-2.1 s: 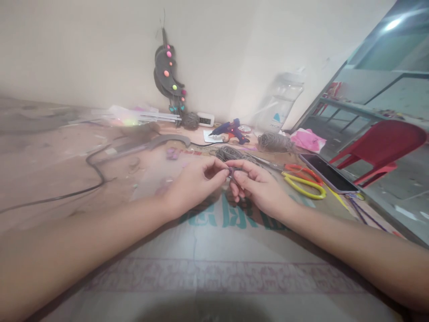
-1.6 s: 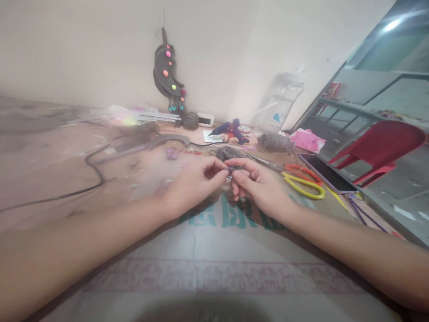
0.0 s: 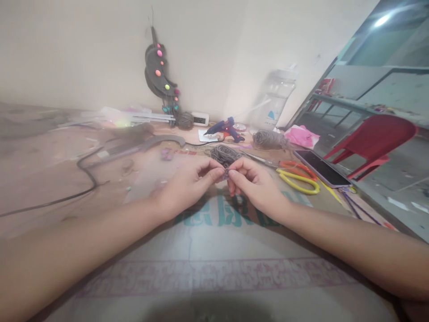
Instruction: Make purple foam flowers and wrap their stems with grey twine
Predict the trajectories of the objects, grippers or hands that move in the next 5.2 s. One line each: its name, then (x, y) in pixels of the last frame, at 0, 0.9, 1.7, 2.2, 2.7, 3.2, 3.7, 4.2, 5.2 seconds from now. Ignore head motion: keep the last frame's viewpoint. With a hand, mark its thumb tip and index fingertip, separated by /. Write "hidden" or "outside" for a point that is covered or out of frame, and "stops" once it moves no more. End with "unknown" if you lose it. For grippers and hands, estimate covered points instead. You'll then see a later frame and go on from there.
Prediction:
purple foam flower with grey twine stem: (226, 172) (225, 174) (226, 168) (220, 164) stops
left hand: (226, 170)/(223, 180) (223, 175)/(220, 181) (222, 170)/(218, 175) (217, 166)/(213, 170) stops
right hand: (227, 171)/(230, 176) (226, 172)/(229, 175) (240, 155)/(232, 153) (240, 166)/(234, 167) (236, 170)/(238, 175) (234, 172)/(232, 179) (231, 176)/(229, 169) (232, 176)/(235, 187) (236, 171)/(235, 191)

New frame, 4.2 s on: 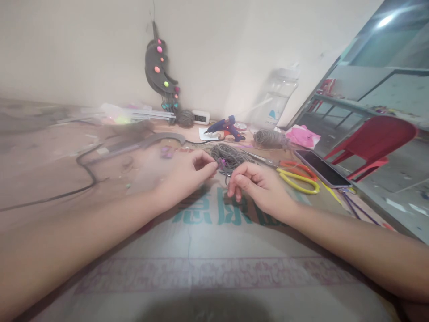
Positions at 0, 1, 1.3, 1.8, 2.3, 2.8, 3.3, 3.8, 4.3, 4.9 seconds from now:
left hand: (217, 166)/(214, 170) (219, 164)/(215, 170) (218, 164)/(214, 170) (217, 164)/(214, 170) (220, 167)/(217, 172) (214, 164)/(220, 165) (225, 170)/(221, 176) stops
right hand: (232, 175)/(235, 186) (237, 170)/(235, 190) (231, 179)/(238, 186) (229, 188)/(236, 187) (237, 165)/(229, 164) (231, 168)/(236, 178) (233, 168)/(235, 182) (236, 168)/(232, 164) (238, 166)/(234, 173) (238, 163)/(241, 176)

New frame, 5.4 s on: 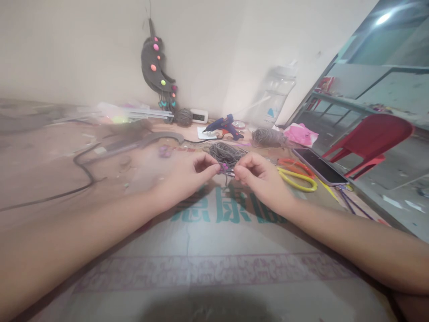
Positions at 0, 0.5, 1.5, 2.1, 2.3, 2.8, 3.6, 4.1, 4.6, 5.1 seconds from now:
left hand: (221, 167)/(217, 173) (221, 167)/(221, 175) (218, 165)/(215, 172) (218, 166)/(216, 174) (219, 168)/(218, 176) (216, 165)/(216, 169) (219, 169)/(218, 173) (224, 168)/(224, 170) (220, 167)/(218, 176) (214, 161)/(219, 165)
right hand: (234, 166)/(242, 176) (229, 171)/(231, 177) (241, 162)/(247, 179) (237, 166)/(232, 164) (232, 169)/(233, 170) (223, 179)/(226, 163) (228, 171)/(232, 183) (228, 171)/(228, 176) (226, 172)/(223, 172) (227, 171)/(227, 177)

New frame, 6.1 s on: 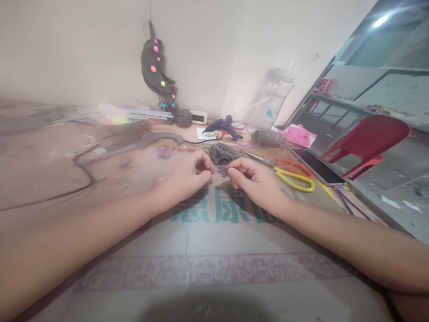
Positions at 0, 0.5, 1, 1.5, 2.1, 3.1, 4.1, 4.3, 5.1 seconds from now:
purple foam flower with grey twine stem: (225, 171) (224, 168) (224, 169) (225, 168) (223, 169) (225, 171) (222, 166) (221, 164) (217, 162)
dark blue hot glue gun: (221, 123) (221, 123) (221, 123) (221, 123) (221, 123) (231, 113) (244, 99) (276, 129) (256, 166)
left hand: (209, 173)/(209, 170) (220, 169)/(216, 177) (221, 171)/(219, 179) (220, 169)/(219, 176) (220, 169)/(218, 176) (220, 170)/(219, 177) (219, 166)/(217, 174) (216, 165)/(215, 171) (216, 164)/(212, 170)
right hand: (227, 170)/(228, 175) (233, 162)/(227, 175) (228, 168)/(227, 175) (232, 164)/(237, 178) (234, 136)/(233, 129) (227, 124)/(227, 126) (236, 115)/(234, 117) (260, 146)/(259, 153) (247, 174)/(251, 170)

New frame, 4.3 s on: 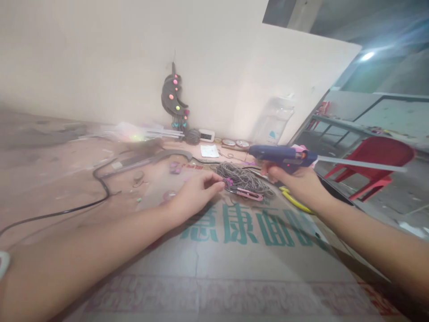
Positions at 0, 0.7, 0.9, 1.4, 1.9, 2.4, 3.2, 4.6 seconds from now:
dark blue hot glue gun: (282, 156) (263, 187) stops
right hand: (266, 167)/(265, 173) (253, 194)/(257, 189) (252, 194)/(257, 191) (252, 195)/(257, 192) (251, 195)/(257, 193) (253, 194)/(258, 190) (252, 193)/(256, 189) (252, 194)/(257, 193)

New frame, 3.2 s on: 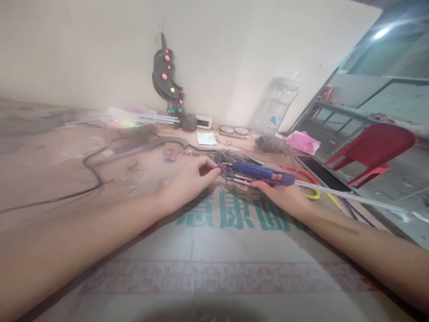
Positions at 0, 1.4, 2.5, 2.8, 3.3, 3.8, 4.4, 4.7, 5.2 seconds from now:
dark blue hot glue gun: (261, 173) (261, 174) (274, 149) (269, 132) (227, 117) (221, 129) stops
right hand: (250, 179)/(254, 175) (250, 181)/(255, 179) (267, 155)/(259, 164) (263, 137)/(256, 143) (226, 123)/(228, 125) (226, 134)/(229, 134) (222, 176)/(229, 171) (230, 177)/(227, 164) (233, 171)/(231, 162)

